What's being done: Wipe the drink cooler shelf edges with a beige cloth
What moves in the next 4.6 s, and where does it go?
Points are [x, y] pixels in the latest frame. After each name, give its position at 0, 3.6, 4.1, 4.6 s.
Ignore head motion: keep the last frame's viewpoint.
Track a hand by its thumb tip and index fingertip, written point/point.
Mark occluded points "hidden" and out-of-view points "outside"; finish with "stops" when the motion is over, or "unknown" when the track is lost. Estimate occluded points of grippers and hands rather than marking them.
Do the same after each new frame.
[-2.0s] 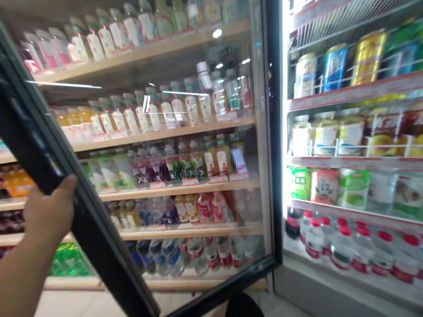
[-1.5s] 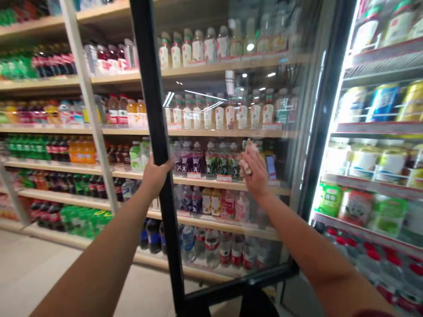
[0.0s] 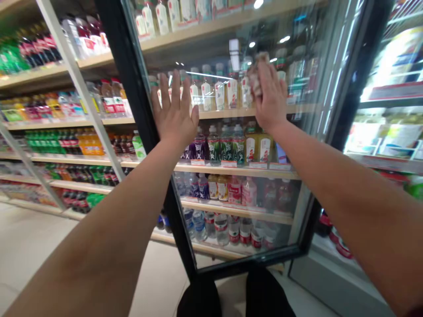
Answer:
black-framed glass cooler door: [241, 114] [238, 131] [230, 130] [230, 130]
beige cloth: [259, 77] [221, 85] [239, 85] [242, 84]
left hand: [201, 110]/[191, 76] [194, 80]/[182, 54] [192, 80]/[179, 57] [190, 79]/[178, 54]
right hand: [256, 92]/[256, 66] [227, 89]/[219, 78] [247, 88]/[241, 71] [259, 81]/[254, 67]

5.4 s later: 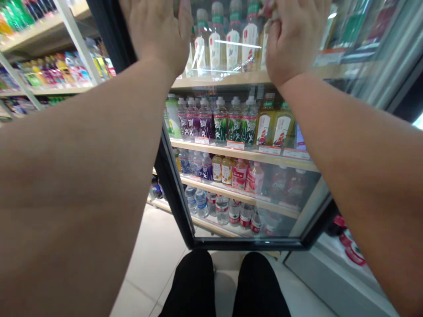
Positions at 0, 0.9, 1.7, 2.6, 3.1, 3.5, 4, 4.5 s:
beige cloth: [270, 12] hidden hidden hidden hidden hidden hidden [208, 1]
left hand: [183, 1]/outside outside [191, 2]/outside stops

